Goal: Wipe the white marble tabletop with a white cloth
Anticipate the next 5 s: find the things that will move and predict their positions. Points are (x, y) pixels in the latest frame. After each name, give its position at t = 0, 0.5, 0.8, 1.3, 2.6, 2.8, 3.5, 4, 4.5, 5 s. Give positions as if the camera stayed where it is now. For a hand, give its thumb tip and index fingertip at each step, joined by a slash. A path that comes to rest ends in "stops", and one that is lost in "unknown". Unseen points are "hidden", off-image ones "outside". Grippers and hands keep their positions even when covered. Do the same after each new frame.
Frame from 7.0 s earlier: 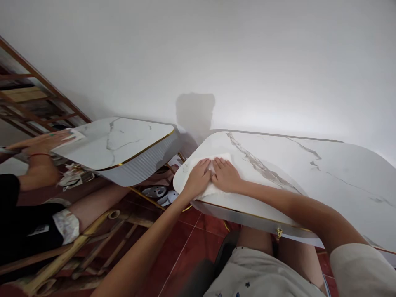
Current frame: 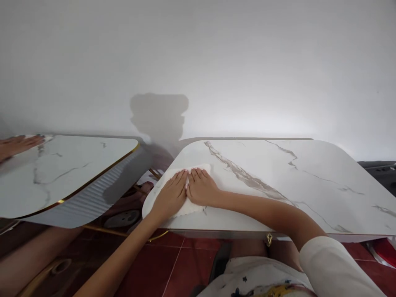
white cloth: (187, 191) (215, 178) (218, 152) (235, 145) (253, 186) (246, 171) (242, 145) (260, 154) (253, 190) (277, 186)
left hand: (185, 187)/(189, 172) (214, 172)/(218, 163) (215, 146)/(220, 140) (234, 140)/(236, 135) (259, 182)/(257, 170) (250, 165)/(250, 157) (242, 138)/(244, 137) (262, 149)/(263, 142) (258, 187)/(259, 172) (283, 182)/(281, 168)
right hand: (185, 186)/(189, 172) (218, 173)/(216, 165) (221, 146)/(219, 141) (237, 140)/(236, 136) (264, 184)/(257, 172) (254, 168)/(249, 159) (245, 139)/(241, 136) (265, 150)/(263, 143) (262, 191)/(258, 176) (288, 184)/(279, 170)

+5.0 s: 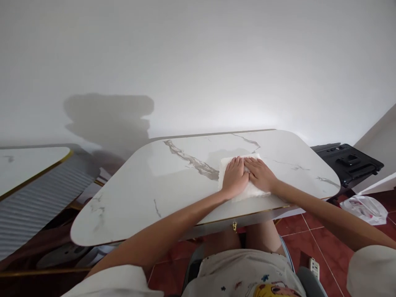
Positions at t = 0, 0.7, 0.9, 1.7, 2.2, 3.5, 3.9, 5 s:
white cloth: (244, 177) (240, 138) (246, 136) (261, 168) (282, 186) (278, 134) (298, 147) (211, 204)
left hand: (244, 172)/(243, 158) (240, 132)/(241, 129) (247, 130)/(247, 129) (263, 163)/(262, 152) (286, 181)/(281, 164) (283, 130)/(279, 126) (304, 143)/(299, 136) (210, 198)/(215, 180)
right hand: (249, 172)/(241, 161) (243, 134)/(237, 130) (249, 132)/(244, 128) (267, 164)/(261, 153) (288, 181)/(279, 166) (283, 131)/(278, 127) (303, 144)/(297, 139) (212, 203)/(215, 181)

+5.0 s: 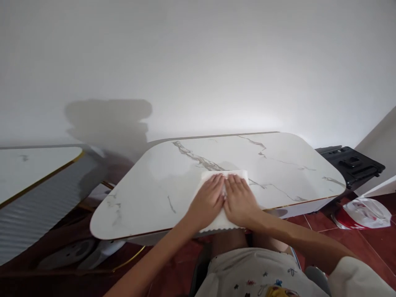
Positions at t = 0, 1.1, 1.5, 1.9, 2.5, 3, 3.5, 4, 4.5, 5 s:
white cloth: (223, 200) (146, 163) (178, 146) (183, 150) (136, 201) (179, 189) (181, 154) (193, 142) (202, 149) (184, 177)
left hand: (222, 194)/(226, 178) (142, 159)/(150, 153) (174, 141)/(177, 137) (181, 145)/(185, 140) (137, 194)/(147, 178) (178, 181)/(180, 170) (180, 149)/(181, 144) (191, 138)/(194, 134) (200, 144)/(203, 139) (182, 171)/(187, 162)
right hand: (225, 199)/(226, 179) (143, 158)/(148, 149) (175, 142)/(176, 136) (181, 148)/(185, 140) (135, 198)/(142, 179) (180, 187)/(179, 172) (182, 152)/(181, 145) (193, 139)/(194, 134) (201, 147)/(204, 140) (183, 176)/(187, 163)

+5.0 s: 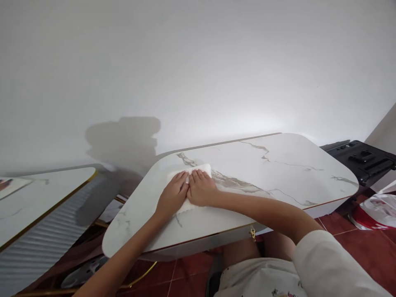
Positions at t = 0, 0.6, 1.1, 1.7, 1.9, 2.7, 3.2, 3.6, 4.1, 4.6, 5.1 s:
white cloth: (189, 188) (213, 211) (208, 167) (215, 149) (223, 148) (225, 176) (255, 198) (242, 161) (234, 146) (250, 149) (262, 178)
left hand: (186, 183)/(190, 173) (211, 202)/(212, 184) (205, 160)/(209, 156) (214, 145)/(216, 142) (223, 144)/(224, 141) (225, 172)/(224, 163) (254, 196)/(248, 177) (242, 157)/(241, 150) (236, 139)/(237, 139) (250, 143)/(251, 140) (262, 175)/(260, 163)
right hand: (187, 188)/(190, 174) (215, 209)/(211, 189) (209, 162)/(206, 157) (217, 146)/(214, 142) (226, 145)/(223, 140) (228, 173)/(225, 164) (259, 191)/(248, 179) (246, 157)/(239, 151) (239, 141)/(234, 138) (252, 145)/(248, 141) (266, 176)/(260, 165)

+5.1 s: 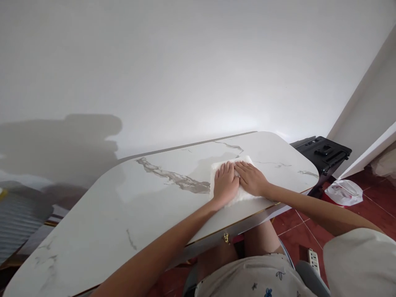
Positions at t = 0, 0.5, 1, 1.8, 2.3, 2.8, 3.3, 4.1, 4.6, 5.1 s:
white cloth: (235, 179) (261, 177) (233, 150) (249, 149) (265, 188) (276, 164) (247, 145) (264, 147) (295, 170) (278, 147)
left hand: (234, 176)/(233, 164) (260, 170)/(259, 159) (233, 145)/(234, 139) (251, 146)/(250, 139) (264, 182)/(261, 167) (275, 157)/(270, 149) (248, 141)/(246, 135) (266, 143)/(264, 137) (299, 166)/(294, 154) (283, 143)/(280, 137)
right hand: (239, 177)/(233, 166) (264, 172)/(257, 161) (236, 146)/(231, 140) (253, 147)/(248, 141) (268, 185)/(260, 170) (277, 159)/(269, 154) (250, 142)/(244, 137) (266, 145)/(261, 138) (298, 167)/(290, 157) (284, 144)/(278, 139)

